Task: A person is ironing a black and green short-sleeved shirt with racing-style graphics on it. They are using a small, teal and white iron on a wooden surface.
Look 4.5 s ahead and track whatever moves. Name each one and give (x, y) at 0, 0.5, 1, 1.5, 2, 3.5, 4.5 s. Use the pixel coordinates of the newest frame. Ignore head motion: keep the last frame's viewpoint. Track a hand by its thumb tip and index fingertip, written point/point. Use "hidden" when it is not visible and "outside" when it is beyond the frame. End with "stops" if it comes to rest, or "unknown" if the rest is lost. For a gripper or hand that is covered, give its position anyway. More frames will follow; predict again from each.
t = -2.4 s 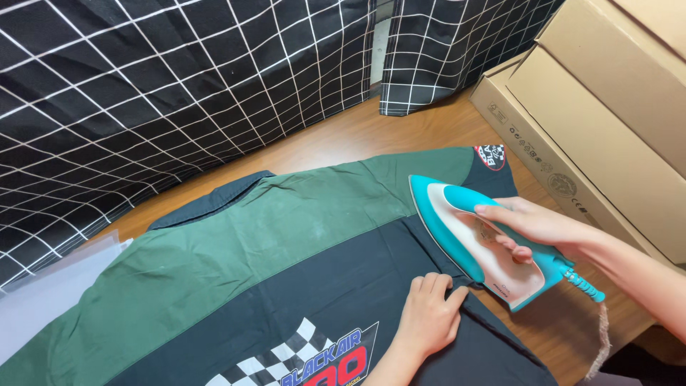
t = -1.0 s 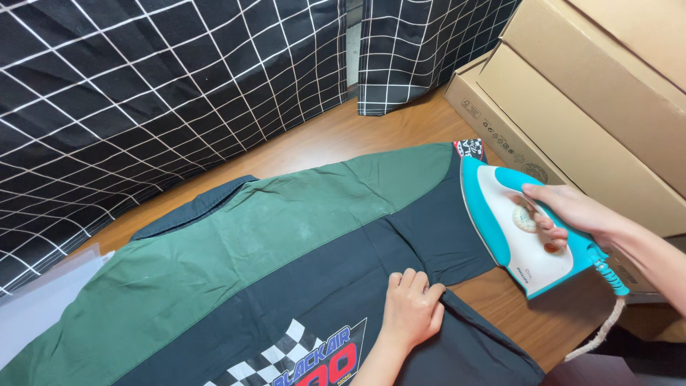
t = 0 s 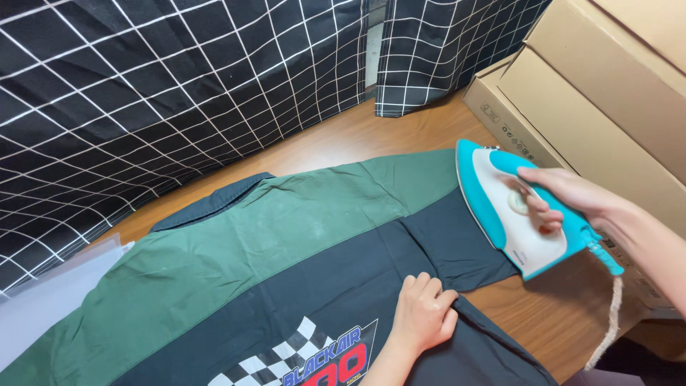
teal and white iron: (519, 209) (469, 227) (473, 197) (532, 232) (475, 238) (399, 323) (429, 317)
left hand: (446, 304)/(452, 297) (447, 306)/(452, 296) (447, 304)/(451, 296) (447, 306)/(451, 300) (449, 306)/(446, 304) (309, 281)/(304, 255) (325, 280)/(315, 250)
right hand: (516, 168)/(545, 201) (456, 207)/(483, 220) (465, 151)/(486, 181) (534, 186)/(558, 224) (466, 198)/(488, 228) (387, 288)/(403, 310) (414, 280)/(422, 299)

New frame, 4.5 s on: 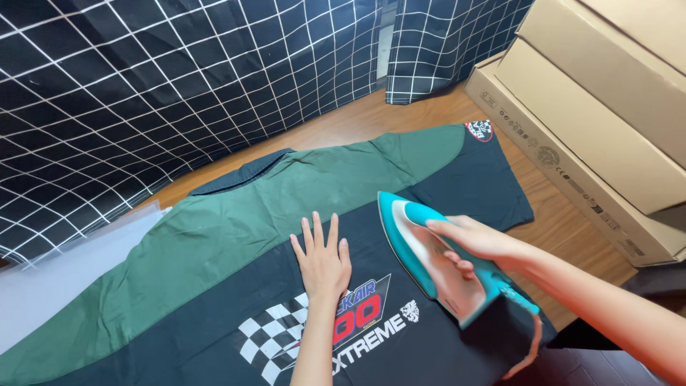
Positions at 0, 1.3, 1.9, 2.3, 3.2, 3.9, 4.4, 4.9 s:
teal and white iron: (439, 257) (494, 327) (475, 385) outside (522, 359) (408, 285) (334, 223) (327, 226)
left hand: (344, 240)/(335, 215) (334, 273)/(331, 247) (319, 284)/(309, 254) (326, 285)/(315, 254) (332, 286)/(320, 257) (326, 285)/(294, 254) (328, 288)/(294, 255) (312, 289)/(284, 259)
right hand: (427, 225)/(433, 244) (486, 304)/(488, 320) outside outside (511, 332)/(532, 353) (388, 263)/(398, 275) (307, 190)/(321, 203) (301, 186)/(325, 209)

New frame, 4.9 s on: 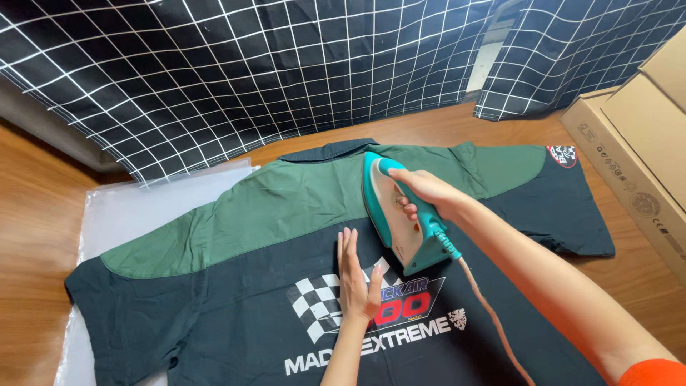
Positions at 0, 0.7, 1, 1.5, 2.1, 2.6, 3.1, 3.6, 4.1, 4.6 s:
teal and white iron: (402, 212) (444, 209) (384, 293) (302, 324) (304, 235) (295, 232) (279, 231) (259, 237) (246, 235) (216, 240)
left hand: (375, 266)/(355, 232) (343, 253)/(344, 231) (306, 271)/(308, 250) (269, 271)/(267, 246) (260, 274)/(260, 248) (210, 207)/(207, 195) (207, 205)/(199, 215) (186, 211)/(184, 218) stops
right hand: (387, 170)/(405, 196) (450, 158)/(448, 177) (376, 248)/(383, 265) (296, 304)/(304, 307) (297, 200)/(306, 211) (287, 202)/(295, 216) (272, 201)/(282, 207) (251, 214)/(262, 222) (238, 215)/(248, 225) (204, 224)/(215, 230)

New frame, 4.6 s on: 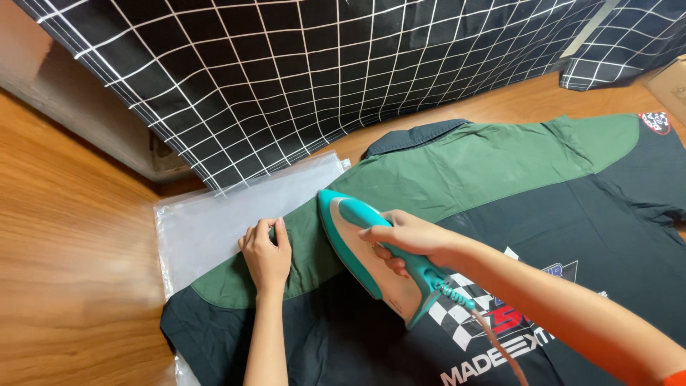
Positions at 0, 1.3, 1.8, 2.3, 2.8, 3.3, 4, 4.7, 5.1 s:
teal and white iron: (377, 255) (374, 239) (419, 229) (414, 267) (369, 275) (362, 264) (388, 246) (448, 256) (448, 266)
right hand: (361, 238)/(369, 243) (364, 201)/(370, 211) (410, 194)/(416, 204) (403, 249)/(410, 255) (351, 266)/(360, 268) (341, 250)/(349, 251) (376, 212)/(380, 221) (441, 228)/(447, 238) (440, 238)/(449, 249)

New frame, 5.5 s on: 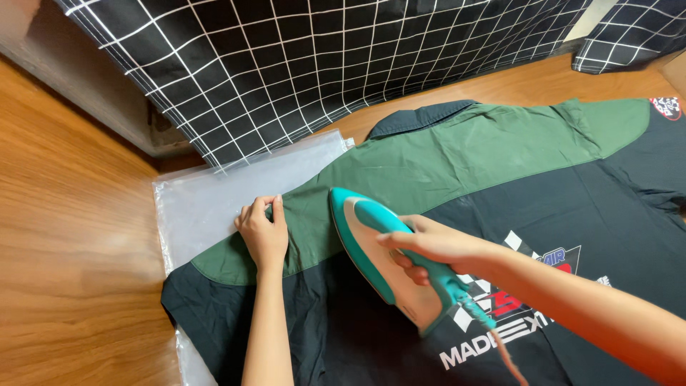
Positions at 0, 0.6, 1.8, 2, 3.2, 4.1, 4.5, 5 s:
teal and white iron: (392, 259) (372, 245) (406, 245) (385, 233) (433, 267) (476, 287) (482, 286) (505, 333)
left hand: (278, 198)/(275, 204) (281, 197)/(275, 204) (277, 202)/(271, 200) (275, 200)/(268, 195) (281, 193)/(266, 180) (380, 253)/(368, 224) stops
right hand: (382, 246)/(389, 250) (353, 227)/(361, 231) (391, 216)/(399, 229) (368, 211)/(377, 218) (421, 248)/(430, 262) (467, 261)/(472, 271) (470, 250)/(478, 262) (493, 309)/(498, 316)

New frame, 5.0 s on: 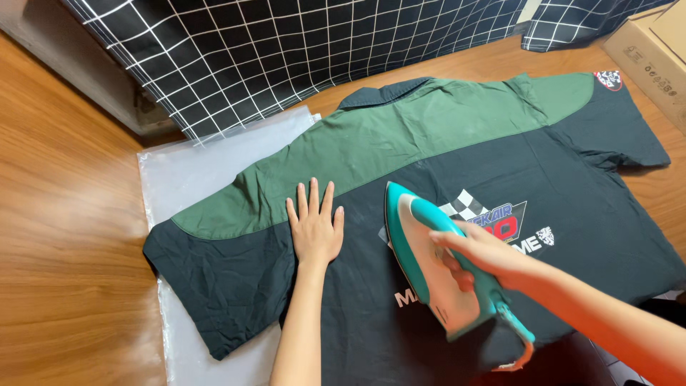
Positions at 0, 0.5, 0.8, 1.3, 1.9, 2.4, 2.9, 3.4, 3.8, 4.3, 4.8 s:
teal and white iron: (439, 259) (426, 268) (419, 246) (480, 351) (426, 253) (485, 347) (410, 264) (392, 254) (355, 259) (395, 343) (376, 339)
left hand: (342, 208)/(331, 184) (343, 214)/(335, 191) (359, 234)/(349, 208) (358, 236)/(347, 210) (357, 236)/(348, 210) (354, 232)/(345, 206) (324, 210)/(320, 192) (267, 216)/(274, 201) (266, 236)/(267, 212) stops
right hand: (428, 239)/(435, 247) (418, 248)/(423, 259) (408, 215)/(412, 223) (473, 331)/(481, 340) (412, 222)/(418, 229) (469, 330)/(487, 343) (395, 239)/(404, 243) (377, 229)/(383, 233) (337, 248)/(346, 246) (397, 366)/(406, 363) (365, 346)/(368, 347)

